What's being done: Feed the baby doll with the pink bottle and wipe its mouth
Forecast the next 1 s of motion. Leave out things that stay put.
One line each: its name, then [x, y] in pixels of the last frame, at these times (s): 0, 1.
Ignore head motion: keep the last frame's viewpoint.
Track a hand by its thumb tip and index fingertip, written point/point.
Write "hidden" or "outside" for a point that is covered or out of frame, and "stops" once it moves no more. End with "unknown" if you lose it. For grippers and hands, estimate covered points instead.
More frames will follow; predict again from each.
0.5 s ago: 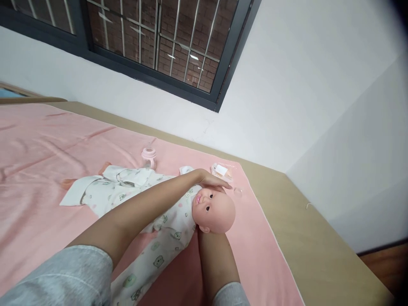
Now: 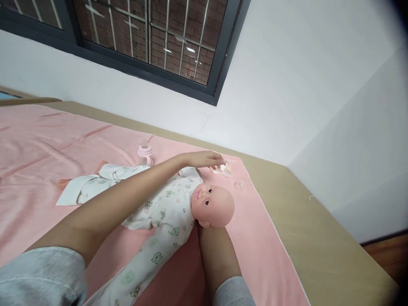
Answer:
left hand: [226, 167]/[226, 168] [153, 154]/[146, 145]
right hand: [187, 200]/[185, 193] [190, 219]/[192, 209]

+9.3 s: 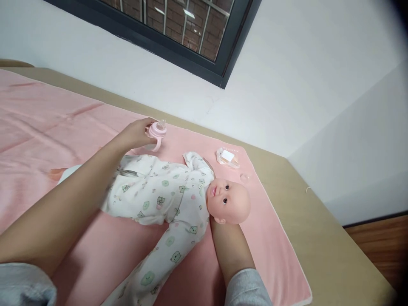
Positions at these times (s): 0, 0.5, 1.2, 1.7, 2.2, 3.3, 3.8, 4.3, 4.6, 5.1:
baby doll in white printed pajamas: [167, 192] [166, 192] [161, 190] [161, 197] [164, 202] [168, 202] [172, 205] [171, 198] stops
pink baby bottle: [156, 134] [148, 140] stops
left hand: [158, 137]/[159, 125] [154, 142]/[144, 129] [154, 128]/[129, 105] [228, 169]/[233, 167] [234, 183]/[230, 190] [234, 186]/[230, 185] [236, 191]/[234, 195] [239, 182]/[238, 191] [235, 167]/[236, 166] [221, 161]/[222, 154]
right hand: [219, 213]/[217, 209] [208, 197]/[206, 196] [223, 223]/[224, 217] [209, 175]/[209, 176] [206, 201]/[215, 200] unknown

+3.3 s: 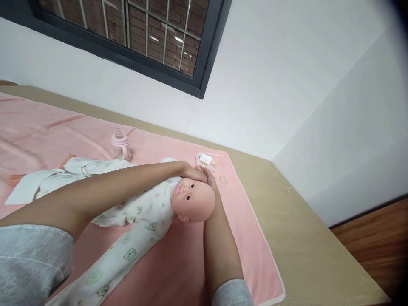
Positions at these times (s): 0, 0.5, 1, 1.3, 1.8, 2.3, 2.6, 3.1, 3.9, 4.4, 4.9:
white wipe: [205, 159] [205, 159] [205, 159] [205, 159] [198, 164] [190, 169] [188, 167] [189, 168] [187, 163] [181, 195] [182, 198]
left hand: [204, 186]/[201, 186] [206, 191]/[206, 195] [206, 181]/[208, 190] [200, 166]/[205, 167] [185, 161]/[190, 156] [185, 168]/[188, 158] [182, 169]/[182, 168] [181, 168]/[182, 168] [182, 156]/[182, 156] [181, 190]/[175, 191] [179, 192]/[173, 191]

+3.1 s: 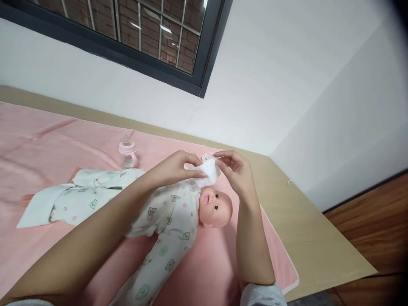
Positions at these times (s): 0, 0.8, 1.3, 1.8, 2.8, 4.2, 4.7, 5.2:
white wipe: [207, 173] [204, 167] [201, 199] [202, 201] [199, 198] [205, 187] [206, 194] [205, 192]
left hand: [207, 176]/[206, 175] [207, 164]/[206, 163] [206, 197]/[199, 197] [203, 198]/[197, 198] [198, 194]/[196, 196] [199, 184]/[207, 190] [200, 191]/[209, 198] [203, 191]/[207, 196]
right hand: [218, 161]/[215, 156] [209, 167]/[214, 148] [216, 172]/[218, 168] [214, 177]/[216, 174] [215, 176]/[217, 174] stops

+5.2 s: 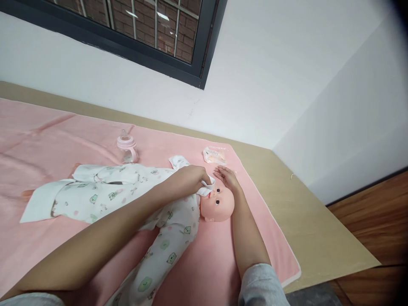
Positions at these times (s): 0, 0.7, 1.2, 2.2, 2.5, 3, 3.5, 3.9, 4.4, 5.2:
white wipe: [206, 187] [205, 195] [205, 194] [201, 188] [204, 185] [207, 184] [208, 189] [207, 188] [194, 157] [208, 160]
left hand: [204, 186]/[208, 190] [197, 192]/[205, 197] [200, 193]/[197, 194] [199, 186]/[199, 189] [203, 185]/[205, 187] [206, 184]/[209, 187] [209, 189]/[206, 195] [209, 187]/[206, 192] [189, 160]/[196, 161] [178, 155]/[179, 154]
right hand: [219, 168]/[219, 167] [219, 168]/[219, 167] [219, 168]/[219, 167] [219, 168]/[219, 167] [219, 168]/[219, 167] [219, 169]/[219, 167] [219, 168]/[219, 167] [219, 168]/[219, 167] [220, 160]/[215, 159] [216, 162]/[212, 159]

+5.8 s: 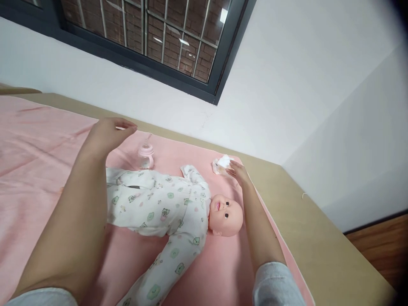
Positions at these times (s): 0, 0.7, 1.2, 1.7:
pink baby bottle: [146, 156] [146, 155] [146, 155] [159, 144]
right hand: [230, 164]/[229, 161] [241, 177]/[242, 174] [239, 187]/[248, 180] [238, 180]/[247, 175]

